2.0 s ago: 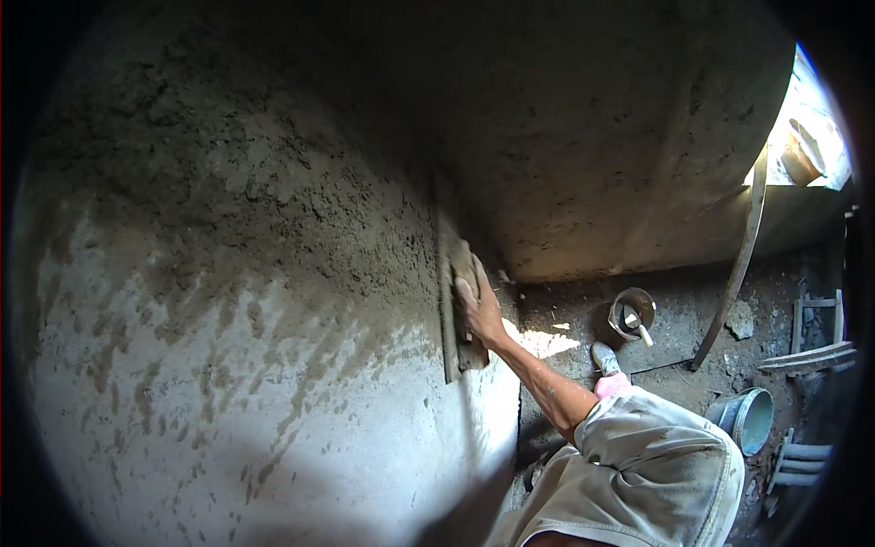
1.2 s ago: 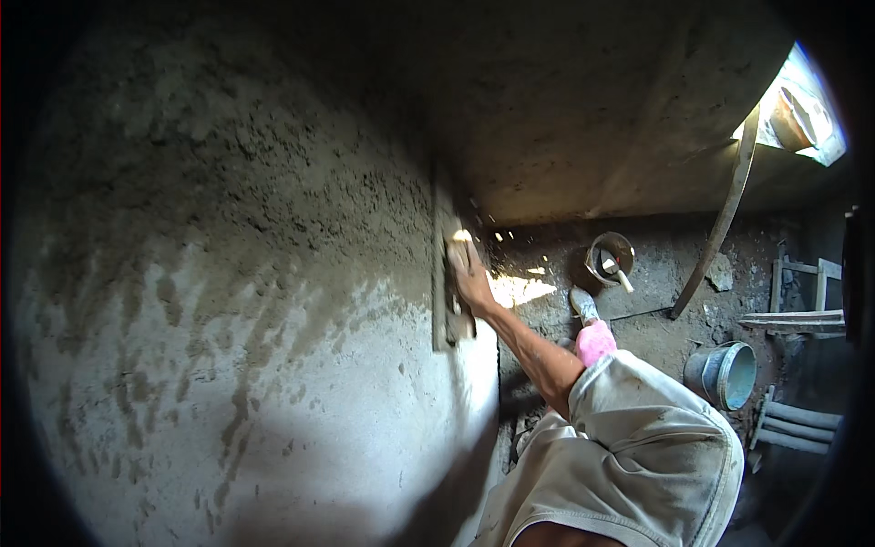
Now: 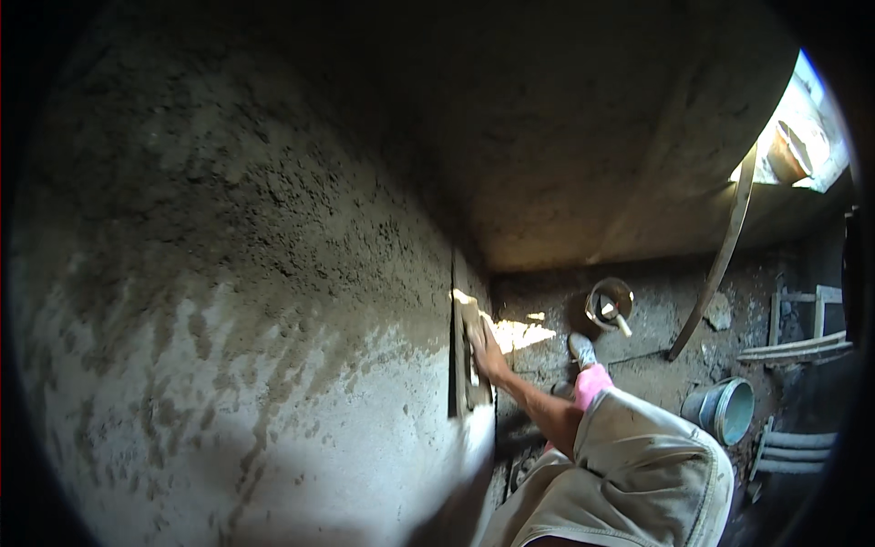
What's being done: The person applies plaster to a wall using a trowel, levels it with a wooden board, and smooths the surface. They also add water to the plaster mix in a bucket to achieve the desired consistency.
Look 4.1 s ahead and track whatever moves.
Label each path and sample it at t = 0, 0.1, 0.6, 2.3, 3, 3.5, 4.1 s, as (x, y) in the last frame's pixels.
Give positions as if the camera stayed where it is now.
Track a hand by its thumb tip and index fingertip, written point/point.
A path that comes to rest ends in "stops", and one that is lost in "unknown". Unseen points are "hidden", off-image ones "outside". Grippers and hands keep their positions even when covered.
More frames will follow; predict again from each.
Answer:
wooden plastering float: (469, 339) (493, 364) (370, 151) (451, 222) (440, 180) (472, 245) (426, 275)
right hand: (472, 329)/(483, 311) (495, 350)/(504, 333) (424, 201)/(433, 141) (468, 243)/(467, 217) (433, 177)/(428, 136) (484, 258)/(484, 239) (455, 286)/(450, 256)

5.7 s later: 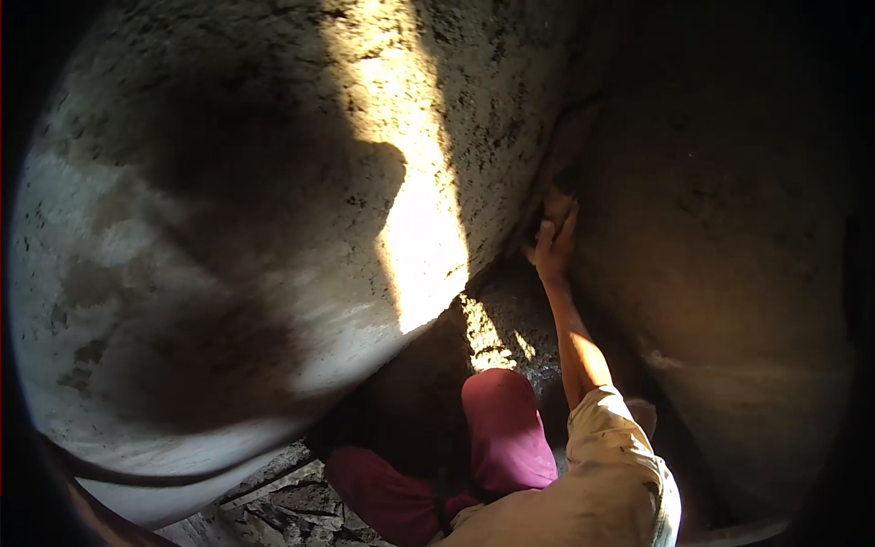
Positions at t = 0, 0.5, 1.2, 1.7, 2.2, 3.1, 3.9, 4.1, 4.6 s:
wooden plastering float: (561, 178) (579, 77) (465, 202) hidden hidden hidden hidden hidden hidden
right hand: (541, 221)/(571, 201) (564, 132)/(608, 107) (459, 249)/(496, 214) unknown

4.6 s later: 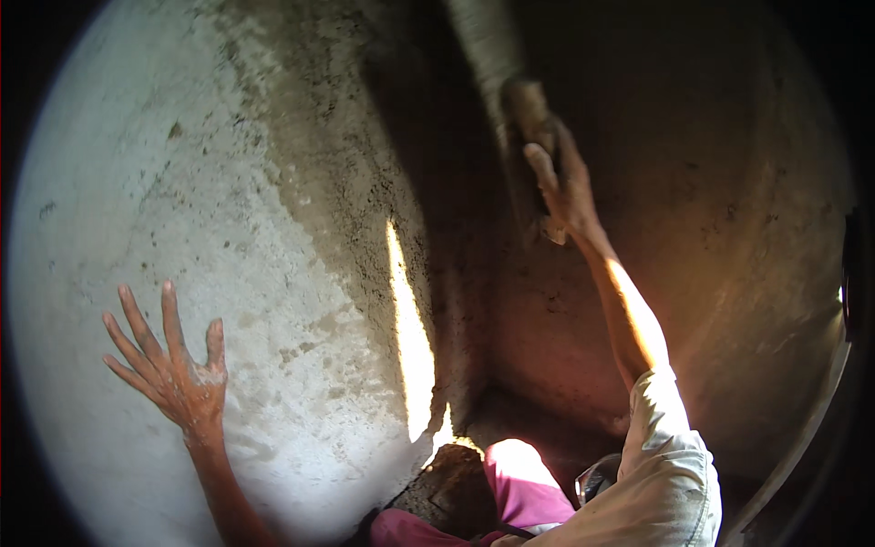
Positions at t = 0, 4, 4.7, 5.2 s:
dark mortar bucket: (599, 480) (471, 479) outside outside
pointed trowel with pale handle: hidden (567, 489) (511, 514) (441, 541)
left hand: (216, 320)/(169, 281) (405, 501)/(399, 508) outside outside
right hand: (530, 151)/(551, 117) (604, 487)/(603, 479) (546, 498)/(538, 494) (461, 534)/(462, 529)

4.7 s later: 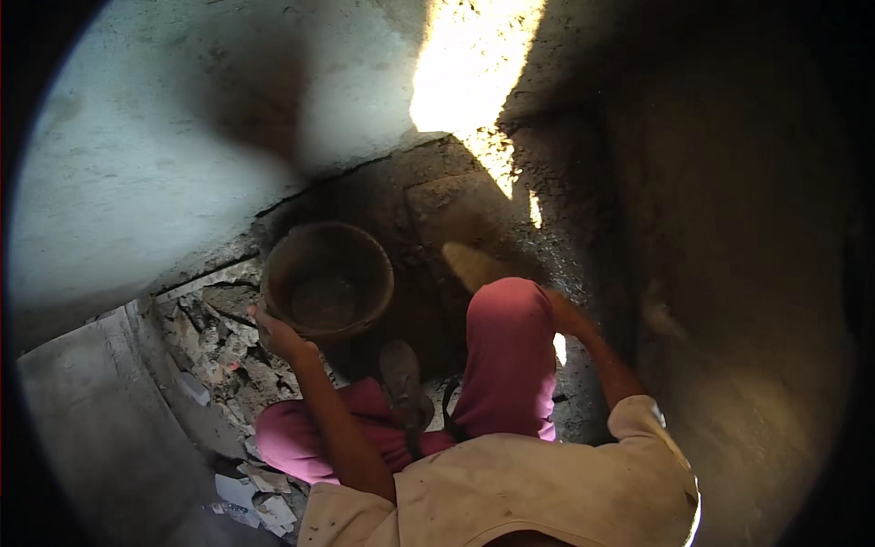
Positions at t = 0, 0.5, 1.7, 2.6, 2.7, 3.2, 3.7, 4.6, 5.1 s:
dark mortar bucket: (327, 282) (301, 305) (461, 202) (461, 195) (456, 197) (479, 199) (458, 200) (477, 196) (446, 203)
pointed trowel with pale handle: (481, 271) (390, 247) (597, 194) (589, 297) (574, 276) (570, 164) (621, 242) (560, 168) (538, 263)
left hand: (247, 314)/(261, 314) (234, 364)/(242, 355) (380, 194)/(388, 198) (373, 179)/(386, 184) (365, 186)/(375, 187) (396, 179)/(405, 190) (369, 180)/(381, 184) (400, 168)/(409, 180) (357, 198)/(362, 200)
right hand: (527, 304)/(524, 287) (408, 265)/(416, 255) (585, 204)/(601, 197) (581, 322)/(596, 308) (566, 306)/(580, 294) (557, 184)/(573, 177) (599, 287)/(619, 273) (561, 220)/(580, 199) (548, 303)/(557, 287)

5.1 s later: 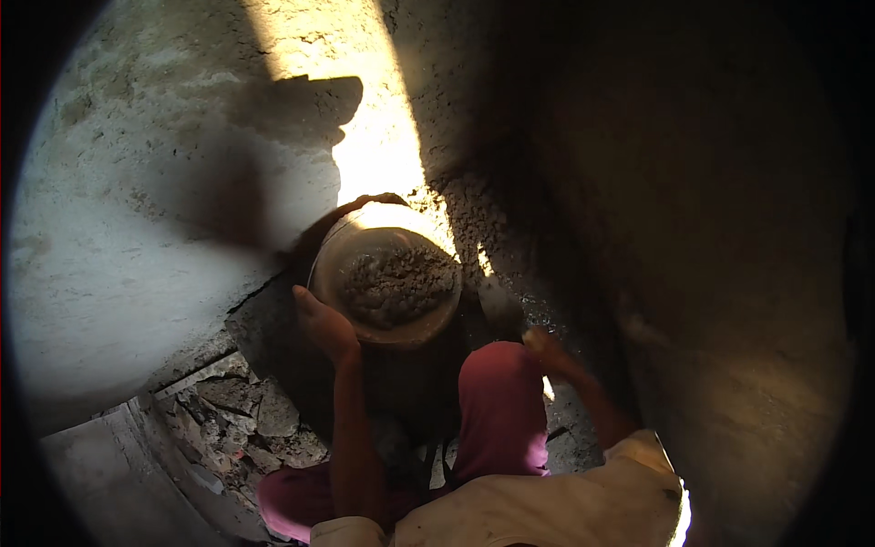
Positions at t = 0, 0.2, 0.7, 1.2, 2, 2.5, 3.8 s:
dark mortar bucket: (387, 275) (408, 270) (396, 277) (391, 281) (394, 277) (397, 276) (387, 283)
pointed trowel with pale handle: (503, 308) (498, 237) (480, 211) (552, 251) (560, 183) (559, 191) (472, 217)
left hand: (302, 288)/(311, 287) (325, 276)/(339, 276) (311, 281)/(334, 282) (310, 283)/(330, 282) (302, 286)/(321, 283) (305, 289)/(313, 285) (297, 310)/(318, 303)
right hand: (522, 344)/(528, 326) (501, 262)/(506, 248) (514, 263)/(511, 241) (562, 305)/(573, 281) (554, 220)/(563, 199) (548, 225)/(556, 207) (480, 275)/(482, 252)

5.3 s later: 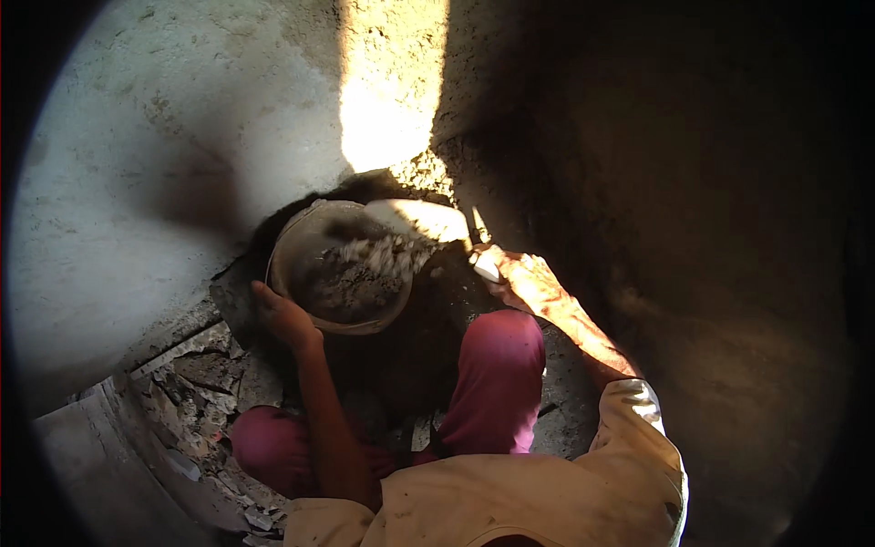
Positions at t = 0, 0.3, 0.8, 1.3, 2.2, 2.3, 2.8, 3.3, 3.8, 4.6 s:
dark mortar bucket: (340, 267) (337, 276) (340, 279) (347, 268) (345, 271) (336, 273) (341, 270) (333, 270) (333, 268) (329, 280)
pointed trowel with pale handle: (435, 226) (508, 296) (435, 208) (510, 199) (443, 164) (442, 162) (365, 258) (461, 207) (451, 186) (334, 233)
left hand: (261, 285)/(271, 287) (253, 301)/(261, 303) (262, 313)/(269, 314) (253, 302)/(257, 305) (262, 294)/(272, 295) (257, 296)/(268, 295) (258, 283)/(276, 278) (254, 282)/(265, 279) (258, 279)/(269, 280) (252, 302)/(265, 298)
right hand: (498, 289)/(502, 264) (501, 332)/(510, 322) (418, 224)/(422, 231) (483, 250)/(495, 239) (435, 167)/(432, 171) (426, 163)/(424, 168) (423, 314)/(429, 274) (516, 218)/(519, 201) (477, 177)/(489, 162) (409, 235)/(378, 224)

